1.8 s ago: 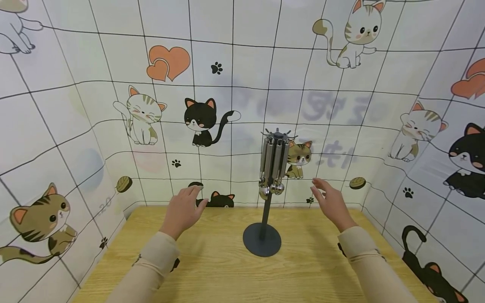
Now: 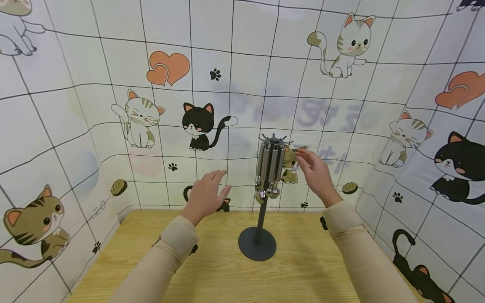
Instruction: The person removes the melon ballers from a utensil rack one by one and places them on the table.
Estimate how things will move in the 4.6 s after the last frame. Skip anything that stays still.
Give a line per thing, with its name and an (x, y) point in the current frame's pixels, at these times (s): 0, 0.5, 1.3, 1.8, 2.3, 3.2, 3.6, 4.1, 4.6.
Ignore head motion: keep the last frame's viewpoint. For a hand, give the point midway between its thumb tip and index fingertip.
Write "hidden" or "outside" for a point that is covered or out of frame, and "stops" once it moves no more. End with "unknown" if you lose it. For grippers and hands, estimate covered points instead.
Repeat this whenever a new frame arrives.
small steel melon baller: hidden hidden hidden (257, 170) (256, 170) (256, 167) (253, 164) (246, 167) (235, 172)
left hand: (232, 179) (243, 172) (256, 165) (261, 163) (262, 162) (261, 162) (258, 160) (251, 162) (240, 169)
right hand: (300, 153) (296, 142) (289, 142) (286, 143) (284, 144) (285, 144) stops

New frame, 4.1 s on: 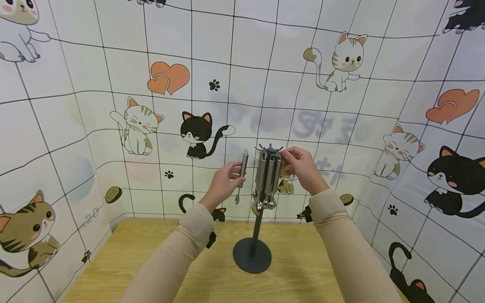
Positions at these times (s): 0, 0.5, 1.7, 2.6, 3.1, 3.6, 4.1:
small steel melon baller: (242, 175) (231, 180) (199, 192) (176, 203) (163, 215) (155, 221) (146, 230)
left hand: (247, 170) (237, 177) (204, 188) (180, 198) (169, 209) (160, 215) (150, 223)

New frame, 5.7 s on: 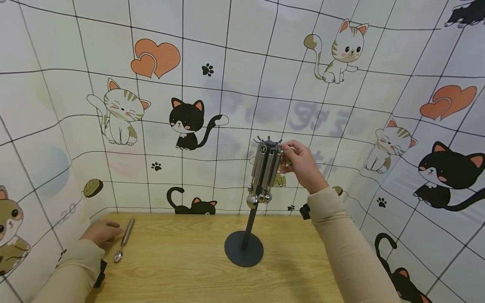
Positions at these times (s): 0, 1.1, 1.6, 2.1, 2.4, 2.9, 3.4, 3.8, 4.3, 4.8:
left hand: (124, 228) (146, 196) (165, 186) (190, 181) (206, 180) (230, 175) (247, 174) (254, 171) (259, 167) (263, 166)

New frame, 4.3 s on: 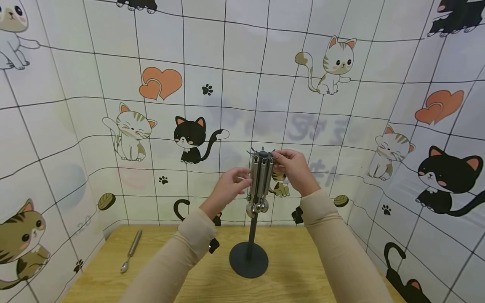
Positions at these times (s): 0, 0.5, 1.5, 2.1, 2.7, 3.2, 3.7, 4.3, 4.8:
large steel scoop spoon: (252, 183) (251, 183) (249, 186) (244, 186) (225, 189) (208, 194) (189, 200) (173, 211) (158, 221)
left hand: (256, 176) (260, 175) (258, 172) (251, 172) (232, 174) (215, 179) (194, 184) (179, 193) (167, 201)

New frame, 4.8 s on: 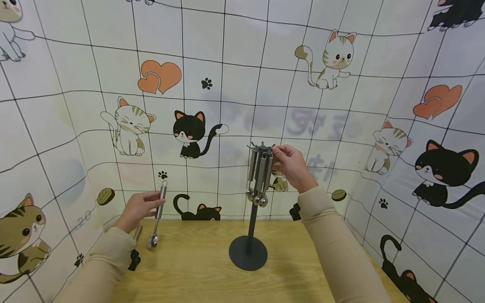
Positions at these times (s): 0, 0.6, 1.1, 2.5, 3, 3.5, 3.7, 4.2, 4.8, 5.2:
large steel scoop spoon: (158, 215) (137, 225) (121, 233) hidden hidden (114, 249) stops
left hand: (167, 197) (146, 207) (132, 213) unknown

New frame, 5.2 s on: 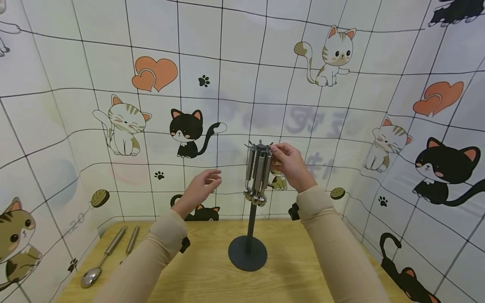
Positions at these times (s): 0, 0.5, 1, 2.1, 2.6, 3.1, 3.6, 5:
round steel melon baller: (249, 174) (249, 174) (250, 174) (244, 175) (226, 184) (205, 197) (194, 207) (158, 233)
left hand: (224, 176) (242, 169) (254, 164) (249, 162) (231, 172) (209, 185) (197, 194) (163, 219)

